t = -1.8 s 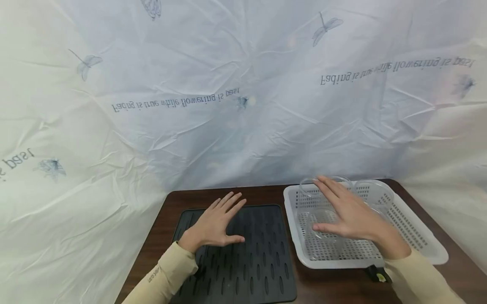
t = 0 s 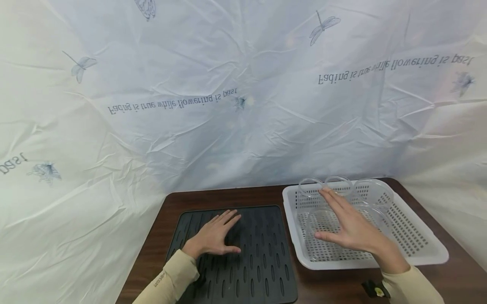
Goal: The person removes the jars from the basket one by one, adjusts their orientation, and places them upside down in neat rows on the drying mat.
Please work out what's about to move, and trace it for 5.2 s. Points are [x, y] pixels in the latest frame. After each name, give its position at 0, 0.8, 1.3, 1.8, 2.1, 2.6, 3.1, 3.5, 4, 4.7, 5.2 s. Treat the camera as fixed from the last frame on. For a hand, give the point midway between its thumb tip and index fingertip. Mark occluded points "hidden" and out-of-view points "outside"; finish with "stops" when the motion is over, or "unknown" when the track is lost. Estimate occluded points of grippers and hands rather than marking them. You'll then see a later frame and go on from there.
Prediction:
right hand: [321, 213] [321, 217] [319, 219] [316, 224] [313, 225] [315, 231] [318, 235] [322, 237] stops

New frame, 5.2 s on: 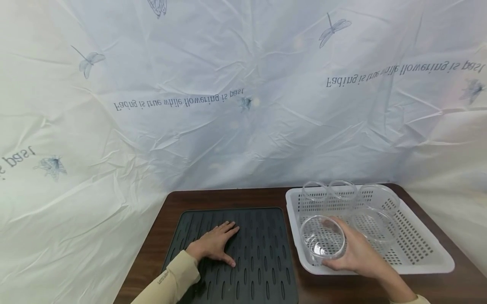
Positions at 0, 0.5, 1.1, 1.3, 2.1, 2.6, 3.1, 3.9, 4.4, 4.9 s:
clear plastic jar: [321, 240] [322, 237] [323, 234] [323, 233] [322, 225] [318, 222] [315, 216] [313, 210] [311, 208] [306, 207]
right hand: [325, 243] [326, 240] [326, 237] [325, 236] [326, 228] [322, 224] [316, 220] [312, 212] [310, 210] [305, 211]

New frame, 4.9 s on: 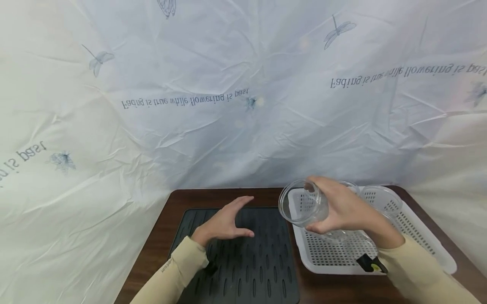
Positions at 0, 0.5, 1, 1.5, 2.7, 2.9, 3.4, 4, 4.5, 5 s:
clear plastic jar: [308, 206] [305, 203] [300, 202] [292, 201] [286, 203] [285, 204] [284, 203] [285, 200] [286, 198] [290, 197]
left hand: [256, 217] [265, 208] [273, 202] [279, 196] [284, 199] [285, 201] [285, 200] [282, 198] [279, 194] [277, 193]
right hand: [307, 209] [304, 205] [299, 203] [294, 203] [285, 208] [285, 208] [284, 207] [282, 205] [289, 197] [299, 187]

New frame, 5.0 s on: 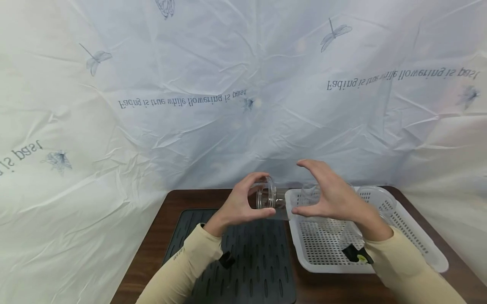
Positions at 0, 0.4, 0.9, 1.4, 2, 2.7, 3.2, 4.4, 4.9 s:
left hand: [275, 193] [274, 193] [270, 192] [270, 189] [267, 187] [266, 188] [265, 187] [267, 189] [261, 189]
right hand: [296, 187] [301, 185] [310, 182] [314, 184] [312, 187] [310, 190] [311, 191] [316, 189] [314, 184]

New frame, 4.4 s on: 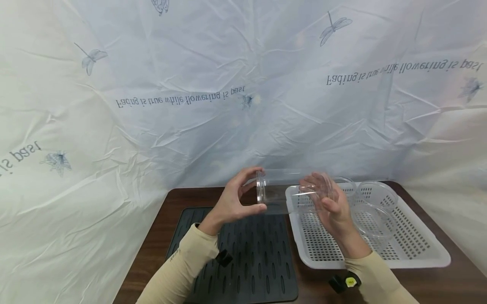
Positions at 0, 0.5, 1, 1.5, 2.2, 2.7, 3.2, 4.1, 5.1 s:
clear plastic jar: [294, 191] [290, 189] [286, 188] [287, 184] [286, 180] [287, 178] [283, 178] [277, 183] [270, 186]
left hand: [267, 187] [261, 187] [256, 188] [251, 196] [243, 206] [238, 219] [236, 232] [234, 245] [232, 249]
right hand: [316, 186] [314, 181] [312, 178] [314, 175] [312, 171] [306, 167] [296, 168] [284, 170] [274, 175]

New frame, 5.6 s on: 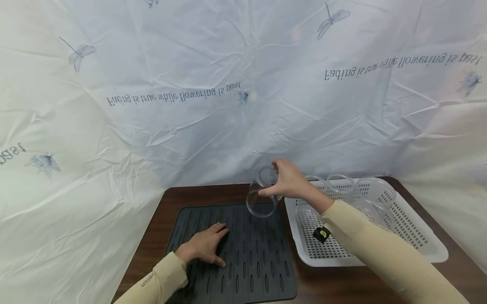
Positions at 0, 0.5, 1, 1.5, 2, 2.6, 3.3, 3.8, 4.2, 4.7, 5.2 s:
clear plastic jar: [264, 191] [264, 194] [264, 197] [265, 200] [265, 203] stops
right hand: [267, 178] [265, 181] [265, 184] [264, 187] [264, 189] [263, 191] [262, 193] [260, 192] [260, 190] [261, 185] [268, 176]

